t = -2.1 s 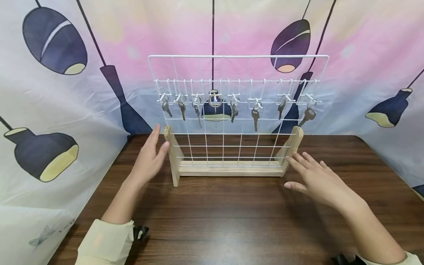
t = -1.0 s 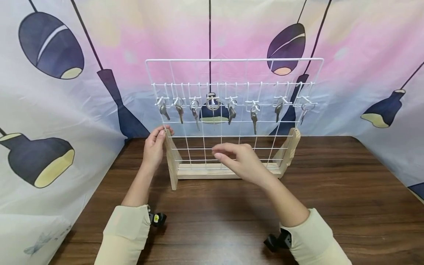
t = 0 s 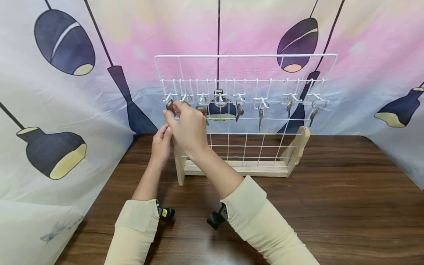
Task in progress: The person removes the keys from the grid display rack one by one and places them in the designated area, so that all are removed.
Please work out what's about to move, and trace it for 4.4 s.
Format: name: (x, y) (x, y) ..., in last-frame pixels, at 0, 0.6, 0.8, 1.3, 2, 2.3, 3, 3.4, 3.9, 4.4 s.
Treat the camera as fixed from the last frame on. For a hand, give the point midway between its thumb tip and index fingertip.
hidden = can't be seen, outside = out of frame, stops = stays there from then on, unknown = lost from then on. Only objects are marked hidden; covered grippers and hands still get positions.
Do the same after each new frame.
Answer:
silver key on a ring: (170, 107) (166, 107) (165, 111) (166, 111) (177, 129) (188, 149) (194, 185) (193, 197) (196, 205) (193, 205)
right hand: (161, 108) (162, 108) (161, 112) (163, 111) (176, 128) (185, 148) (191, 184) (190, 197) (192, 205) (190, 205)

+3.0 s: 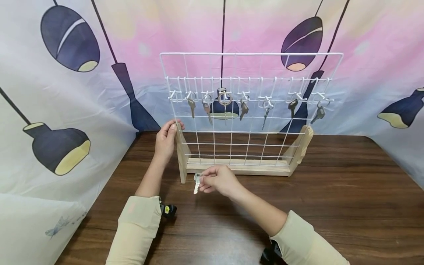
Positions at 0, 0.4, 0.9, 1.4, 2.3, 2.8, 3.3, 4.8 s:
silver key on a ring: (197, 183) (196, 194) (198, 202) stops
right hand: (194, 181) (193, 194) (194, 202) (193, 202) (196, 195) (191, 159) (184, 115) (182, 109)

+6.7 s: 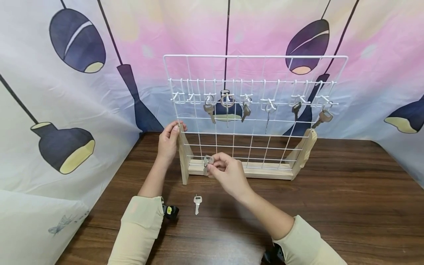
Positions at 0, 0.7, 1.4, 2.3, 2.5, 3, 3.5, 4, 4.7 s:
dark metal key on a ring: (208, 164) (212, 182) (209, 201) (208, 203) stops
right hand: (202, 166) (207, 184) (205, 203) (204, 203) (204, 204) (204, 201) (208, 168) (206, 122) (204, 109)

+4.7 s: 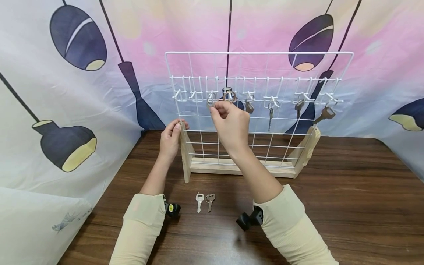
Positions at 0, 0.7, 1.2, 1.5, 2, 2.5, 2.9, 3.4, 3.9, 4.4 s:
silver key on a ring: (212, 105) (214, 107) (214, 100) (219, 106) (229, 121) (229, 144) (222, 167) (224, 183) (224, 194) (222, 199)
right hand: (206, 106) (209, 109) (210, 102) (215, 103) (226, 121) (224, 146) (218, 167) (220, 184) (220, 193) (219, 199)

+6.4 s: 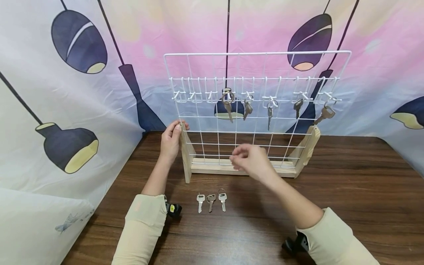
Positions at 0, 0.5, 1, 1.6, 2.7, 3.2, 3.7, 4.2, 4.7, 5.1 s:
metal key on a ring: (228, 107) (228, 107) (230, 105) (231, 107) (236, 108) (244, 127) (246, 144) (245, 161) (241, 177) (239, 187)
right hand: (226, 159) (228, 113) (225, 109) (228, 111) (231, 109) (240, 125) (241, 144) (240, 162) (236, 177) (234, 188)

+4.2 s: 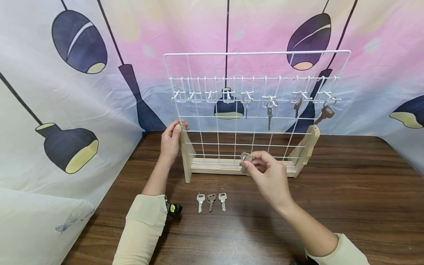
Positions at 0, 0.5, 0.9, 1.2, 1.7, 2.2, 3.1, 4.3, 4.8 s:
metal key on a ring: (245, 160) (241, 176) (239, 186) (237, 192) (235, 198) stops
right hand: (240, 162) (236, 177) (234, 187) (232, 192) (230, 198) (229, 198) (237, 181) (240, 109) (244, 109)

